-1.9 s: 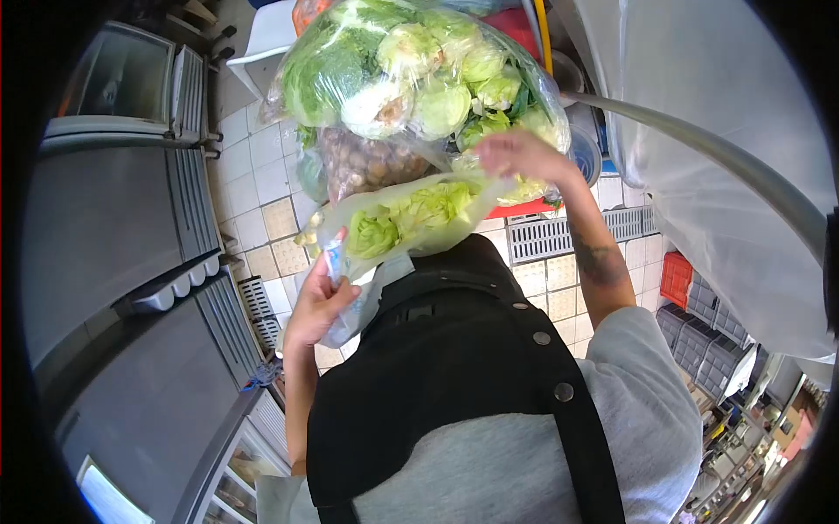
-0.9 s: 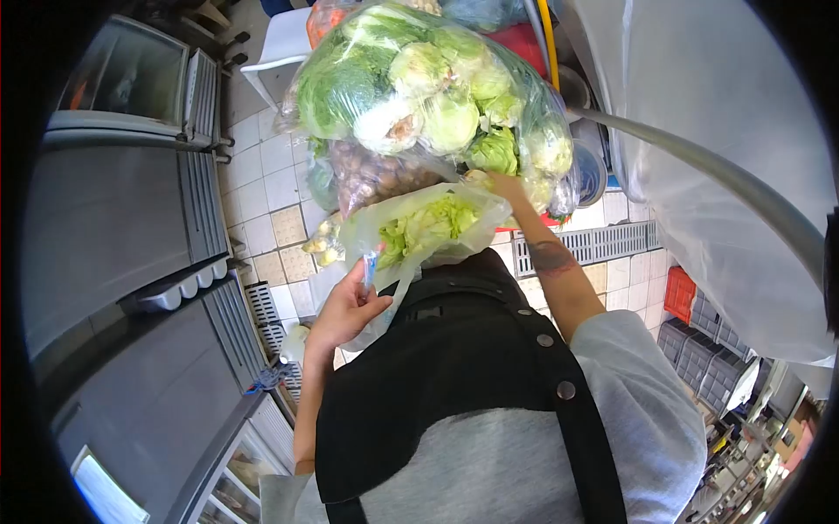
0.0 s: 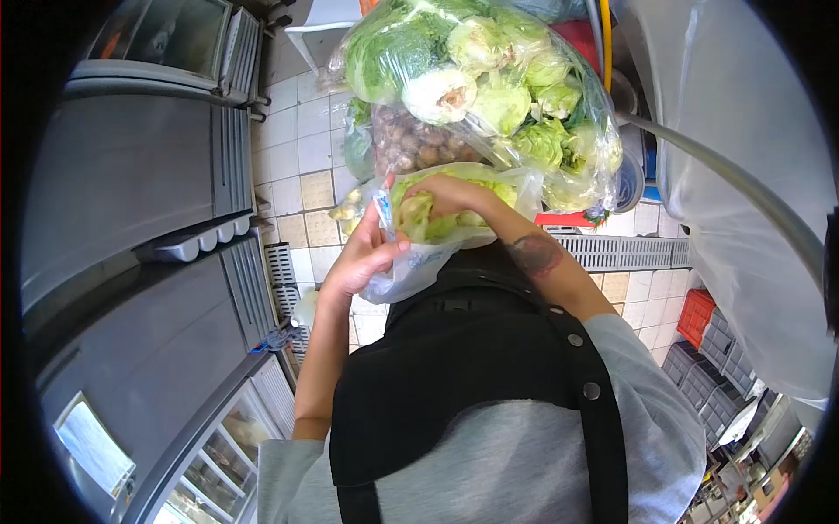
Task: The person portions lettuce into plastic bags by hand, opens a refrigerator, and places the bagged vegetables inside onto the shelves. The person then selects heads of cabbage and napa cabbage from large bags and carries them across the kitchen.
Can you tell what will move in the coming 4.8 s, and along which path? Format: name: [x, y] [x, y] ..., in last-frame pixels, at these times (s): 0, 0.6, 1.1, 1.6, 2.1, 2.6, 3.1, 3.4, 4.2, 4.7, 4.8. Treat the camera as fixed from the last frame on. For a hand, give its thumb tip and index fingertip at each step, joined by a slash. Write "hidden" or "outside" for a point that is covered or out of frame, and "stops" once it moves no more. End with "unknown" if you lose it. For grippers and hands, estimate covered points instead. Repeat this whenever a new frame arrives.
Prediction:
translucent plastic bag of lettuce: [452, 210] [442, 202] [451, 203] [448, 206] [464, 207] [452, 214] [440, 220] [414, 219] [391, 284] [407, 347] [416, 331]
translucent plastic bag: [404, 275] [370, 277] [400, 279] [401, 290] [410, 285] [405, 284] [376, 285] [344, 296] [323, 231] [382, 359] [386, 331]
small lettuce head: [419, 214] [396, 216] [429, 210] [429, 217] [428, 217] hidden hidden hidden hidden hidden hidden
pale lettuce head: [566, 190] [566, 190] [590, 188] [593, 165] [596, 121] [425, 198] [403, 222] [356, 239] hidden hidden hidden
left hand: [408, 251]/[391, 183] [358, 242]/[362, 243] [402, 245]/[409, 226] [408, 265]/[413, 246] [421, 251]/[402, 191] [408, 244]/[387, 186] [370, 259]/[375, 220] [337, 245]/[338, 242] [371, 191]/[380, 199] [383, 318]/[391, 289] [416, 263]/[420, 246]
right hand: [427, 221]/[403, 201] [404, 218]/[404, 196] [555, 175]/[564, 168] [551, 179]/[560, 171] [572, 130]/[582, 93] [438, 205]/[420, 171] [418, 229]/[427, 204] [411, 194]/[427, 167] [403, 266]/[406, 261] [432, 326]/[429, 316] [439, 324]/[436, 317]

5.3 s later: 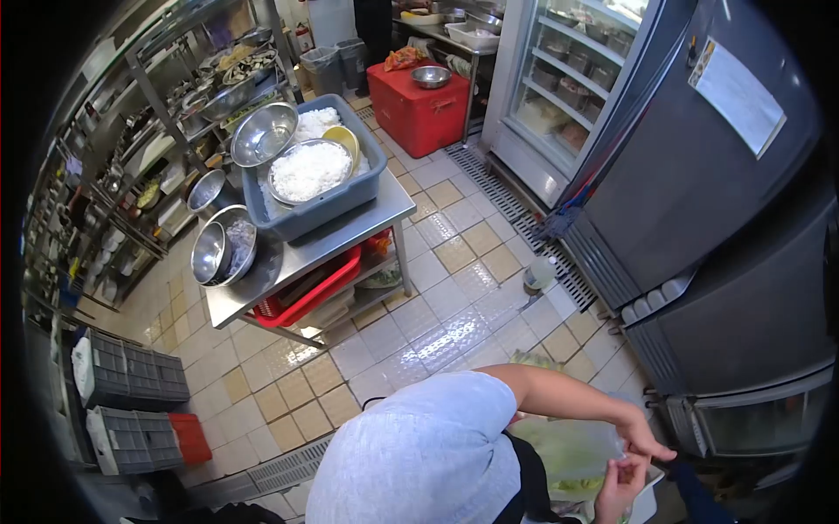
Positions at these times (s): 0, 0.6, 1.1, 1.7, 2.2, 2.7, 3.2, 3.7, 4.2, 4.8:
translucent plastic bag of lettuce: [570, 458] [555, 470] [545, 477] [536, 498] [540, 491] [526, 489] [544, 489] [542, 476] [541, 479] [538, 484]
translucent plastic bag: [553, 402] [582, 405] [551, 417] [552, 440] [539, 439] [582, 423] [537, 424] [530, 420] [532, 432] [540, 420]
left hand: [664, 460]/[629, 477] [561, 484]/[560, 478] [524, 473]/[527, 470] [528, 492]/[532, 488] [522, 492]/[522, 486] [544, 476]/[546, 468] [525, 475]/[523, 475] [533, 470]/[538, 465] [523, 480]/[515, 481] [527, 470]/[528, 463]
right hand: [615, 464]/[623, 458] [590, 476]/[592, 471] [528, 477]/[524, 478] [522, 494]/[529, 487] [531, 493]/[516, 489] [490, 502]/[484, 502] [542, 496]/[543, 495] [530, 471]/[525, 472] [545, 488]/[542, 487] [513, 494]/[522, 498]

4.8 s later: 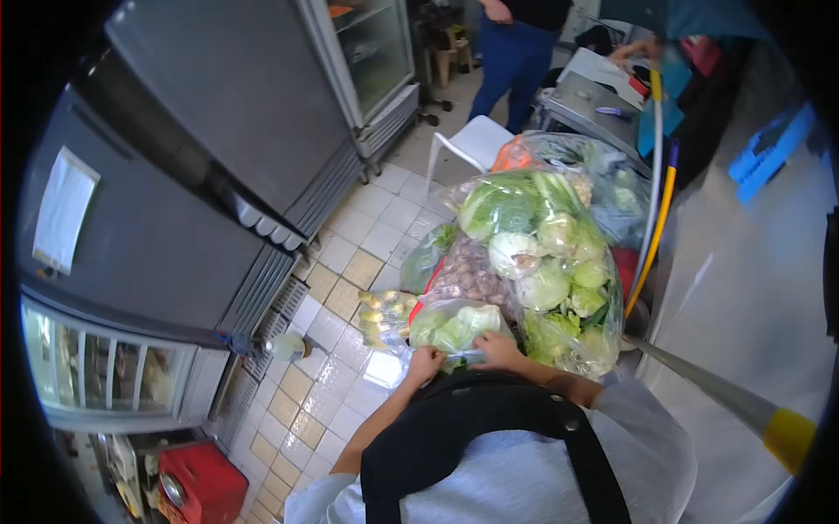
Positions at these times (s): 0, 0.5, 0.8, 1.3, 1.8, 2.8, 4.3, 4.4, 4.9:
translucent plastic bag of lettuce: [459, 331] [454, 323] [476, 290] [606, 150] [600, 180] stops
translucent plastic bag: [387, 369] [361, 360] [350, 353] [331, 340] [359, 304] [424, 195] [426, 290] [415, 291] [424, 315]
left hand: [445, 355]/[440, 353] [346, 367]/[335, 342] [319, 384]/[314, 372] [318, 331]/[312, 321] [354, 289]/[352, 283] [377, 183]/[396, 150] [372, 240]/[372, 239] [371, 236]/[369, 232] [416, 297]/[434, 278]
right hand: [475, 362]/[478, 347] [465, 328]/[470, 325] [490, 253]/[492, 252] [609, 120]/[615, 122] [571, 169]/[576, 166] [418, 258]/[438, 232] [501, 332]/[492, 323] [473, 325]/[470, 321] [442, 298]/[441, 286]

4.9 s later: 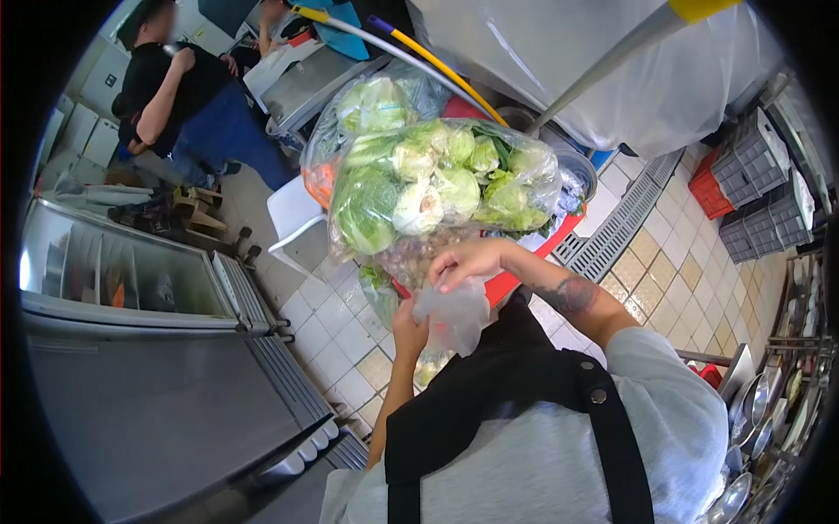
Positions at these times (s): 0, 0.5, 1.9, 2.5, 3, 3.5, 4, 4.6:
translucent plastic bag: [452, 314] [437, 303] [436, 292] [445, 267] [481, 262] [493, 258] [493, 253] [487, 258]
leafy green lettuce head: [506, 200] [498, 184] [428, 262] [470, 248] [475, 274] [483, 259] [477, 254] [468, 257]
left hand: [429, 319]/[416, 295] [419, 329]/[418, 317] [392, 251]/[403, 249] [386, 291]/[397, 297] [445, 289]/[440, 268] [474, 284]/[469, 265] [466, 279]/[465, 261] [454, 287]/[454, 265]
right hand: [444, 289]/[431, 286] [491, 198]/[519, 173] [439, 260]/[422, 262] [482, 261]/[475, 240] [520, 265]/[511, 253] [482, 211]/[484, 208] [533, 207]/[536, 207] [491, 207]/[489, 204]

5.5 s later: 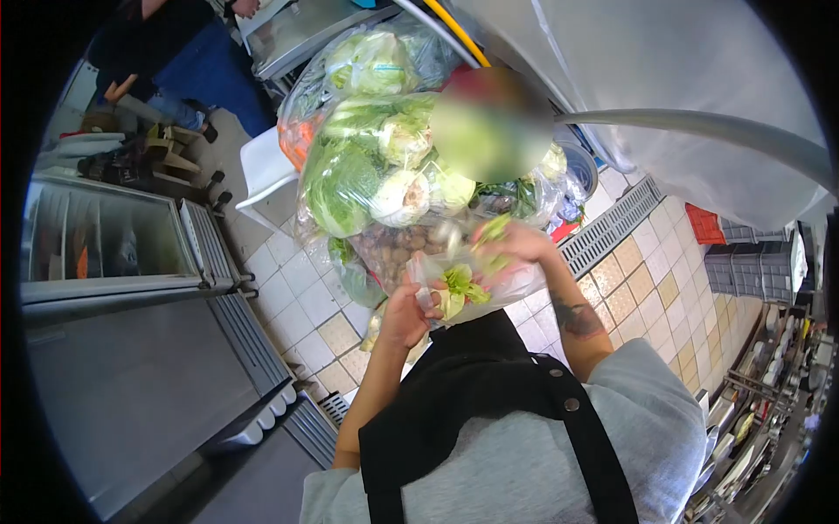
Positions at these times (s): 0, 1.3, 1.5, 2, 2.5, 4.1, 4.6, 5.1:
translucent plastic bag: [472, 282] [482, 281] [479, 277] [477, 284] hidden [453, 281] [471, 299] [469, 321]
loose lettuce leaves: [493, 238] [464, 286] [461, 283] [456, 287] hidden hidden hidden hidden
pale lettuce head with brown stem: [549, 162] [526, 162] [525, 164] [499, 157] [461, 277] [448, 289] [487, 299] [495, 341]
light green lettuce head: [484, 146] [484, 146] [484, 146] [484, 146] [484, 146] [482, 139] [473, 144] [483, 246]
left hand: [416, 284]/[421, 258] [424, 306]/[418, 271] [427, 312]/[422, 279] [423, 305]/[417, 272] [418, 308]/[407, 263] [422, 327]/[414, 283] [419, 342]/[416, 299] [400, 310]/[421, 283]
right hand: [483, 252]/[474, 241] [524, 162]/[525, 132] [525, 178]/[520, 146] [523, 180]/[507, 137] [509, 293]/[464, 239] [476, 155]/[487, 115] [482, 162]/[488, 138] [493, 280]/[494, 259]

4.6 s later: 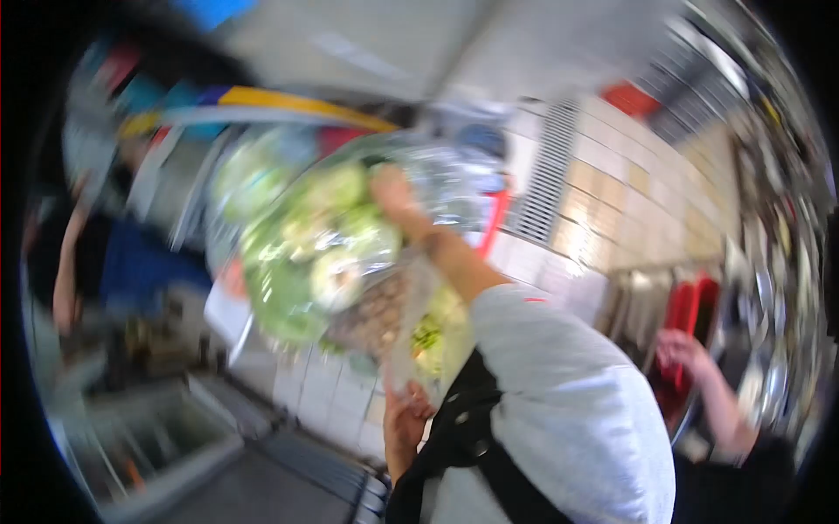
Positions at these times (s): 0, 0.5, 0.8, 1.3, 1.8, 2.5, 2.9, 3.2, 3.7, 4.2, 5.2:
translucent plastic bag: [435, 334] [450, 352] [438, 360] [482, 420] [393, 457] [379, 353] [405, 363] [402, 398] [460, 501] outside [537, 434]
pale lettuce head with brown stem: [443, 327] [471, 349] hidden hidden hidden hidden hidden hidden hidden hidden hidden
light green lettuce head: [371, 190] [427, 285] [440, 338] [465, 424] [384, 460] [387, 372] [406, 371] hidden hidden hidden hidden
round pale green lettuce head: [341, 186] [341, 186] [341, 186] [341, 186] [341, 186] [351, 192] [409, 216] [436, 328] [459, 477] outside [523, 425]
round pale green lettuce head: hidden hidden [315, 193] [315, 193] [315, 193] [315, 193] [315, 193] [315, 193] [384, 193] [381, 192] [370, 470]
left hand: [409, 400]/[391, 363] [380, 381]/[387, 346] [417, 419]/[400, 366] [419, 436]/[415, 372] [373, 520]/[361, 444] [416, 421]/[370, 383] [412, 409]/[372, 388] [424, 428]/[385, 405] outside outside [591, 459]/[580, 446]
right hand: [387, 200]/[377, 176] [447, 303]/[433, 285] [435, 347]/[445, 331] [531, 359]/[518, 343] [377, 202]/[374, 199] [332, 180]/[339, 183] [402, 204]/[387, 221] [418, 308]/[409, 316] [379, 175]/[376, 192] [374, 180]/[376, 190] [347, 483]/[360, 494]

